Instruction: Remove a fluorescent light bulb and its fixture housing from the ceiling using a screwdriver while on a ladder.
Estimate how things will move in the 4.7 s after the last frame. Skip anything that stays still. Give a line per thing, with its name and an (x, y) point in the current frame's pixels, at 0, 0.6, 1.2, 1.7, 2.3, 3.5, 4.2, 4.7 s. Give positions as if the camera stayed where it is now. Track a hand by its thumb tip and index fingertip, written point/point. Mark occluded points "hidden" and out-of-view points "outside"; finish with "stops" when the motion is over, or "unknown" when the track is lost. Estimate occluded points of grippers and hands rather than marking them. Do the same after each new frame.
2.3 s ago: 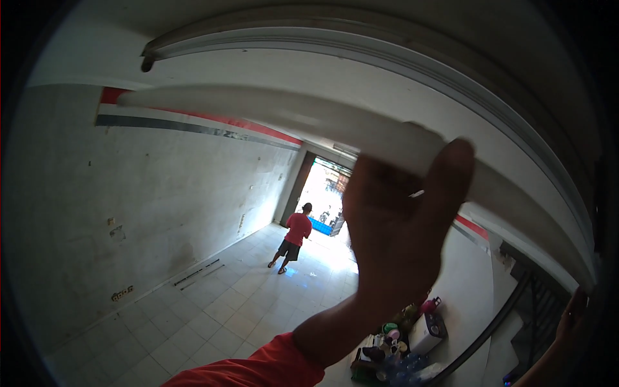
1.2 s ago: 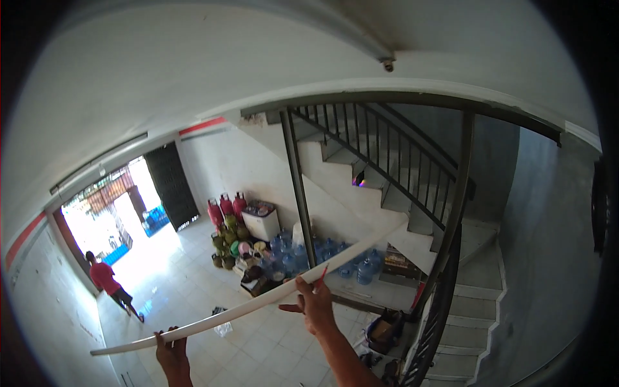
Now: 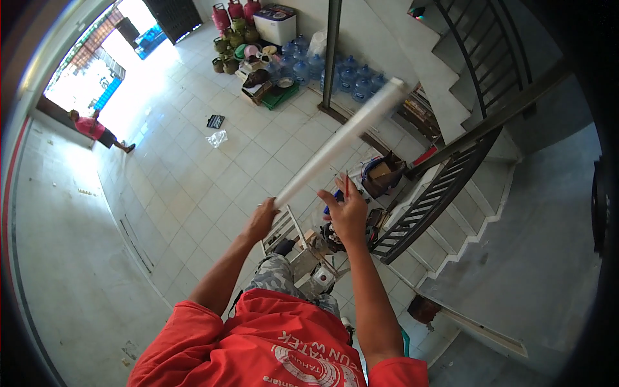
white fluorescent tube: (293, 189) (213, 175) (188, 170) (169, 171) (168, 198) hidden hidden hidden
small red screwdriver: (345, 187) (444, 296) (409, 307) (406, 303) (421, 296) (444, 225) hidden hidden
left hand: (278, 212)/(273, 201) (217, 193)/(214, 188) (194, 189)/(190, 181) (170, 192)/(167, 182) (170, 212)/(165, 205) (174, 190)/(156, 188) unknown
right hand: (328, 190)/(340, 182) (432, 285)/(432, 280) (403, 301)/(401, 296) (398, 299)/(398, 293) (409, 289)/(408, 284) (434, 222)/(433, 214) unknown

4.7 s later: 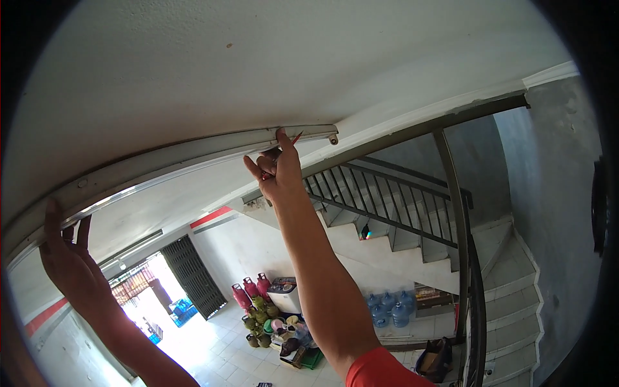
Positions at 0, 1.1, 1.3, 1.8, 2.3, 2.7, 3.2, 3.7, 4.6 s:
long metal fixture cover strip: (145, 184) (136, 186) (141, 191) (154, 198) (90, 215) (93, 212) (87, 217) (85, 226) (88, 228)
left hand: (50, 212)/(54, 204) (27, 237)/(29, 214) (23, 232)/(24, 212) (28, 224)/(38, 227) unknown
right hand: (281, 131)/(270, 142) (279, 132)/(269, 140) (284, 130)/(273, 138) (286, 134)/(272, 143) (287, 135)/(280, 130) (288, 136)/(283, 129) (290, 137)/(281, 132) (290, 136)/(277, 135) (288, 137)/(284, 150)

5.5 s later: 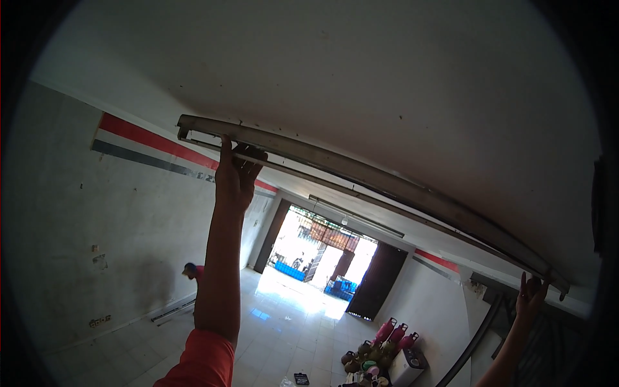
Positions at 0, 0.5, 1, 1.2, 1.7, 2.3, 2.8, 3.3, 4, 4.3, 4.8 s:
long metal fixture cover strip: (377, 202) (403, 223) (420, 309) (389, 367) outside outside hidden hidden hidden hidden hidden
small red screwdriver: hidden hidden (516, 334) (481, 378) outside outside hidden hidden hidden hidden hidden
left hand: (222, 139)/(242, 134) (209, 150)/(223, 143) unknown
right hand: (548, 273)/(541, 268) (525, 277)/(526, 273) (518, 326)/(502, 322) (478, 373)/(466, 371) outside outside unknown

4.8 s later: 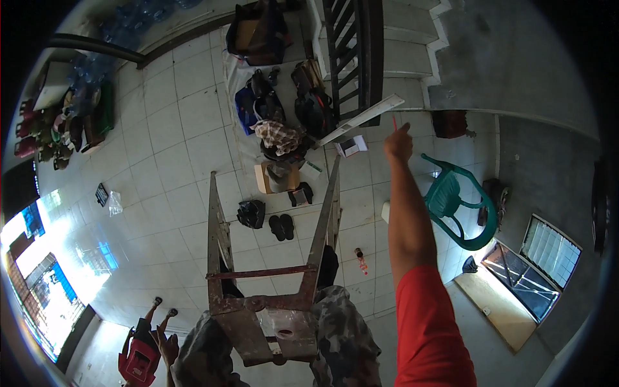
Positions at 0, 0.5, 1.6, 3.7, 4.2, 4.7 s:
small red screwdriver: (396, 126) (416, 236) hidden hidden hidden hidden
left hand: (175, 342)/(162, 330) (170, 371)/(151, 359) unknown
right hand: (395, 135)/(402, 131) (400, 254)/(409, 249) unknown

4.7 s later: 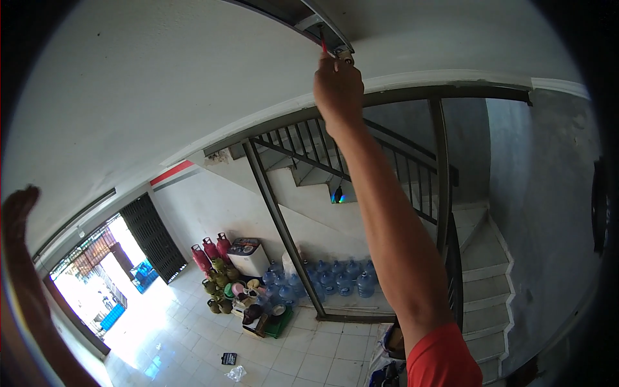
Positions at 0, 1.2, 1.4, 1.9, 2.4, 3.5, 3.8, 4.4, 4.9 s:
small red screwdriver: (324, 49) (323, 58) (323, 57) (328, 58) (332, 57) (330, 56) (330, 56) (331, 58) (334, 60)
right hand: (322, 55)/(318, 64) (318, 67)/(325, 75) (321, 67)/(325, 77) (326, 72)/(333, 76) (324, 73)/(334, 74) (322, 67)/(334, 73) (323, 67)/(336, 74) (324, 65)/(338, 71) (326, 61)/(339, 67)

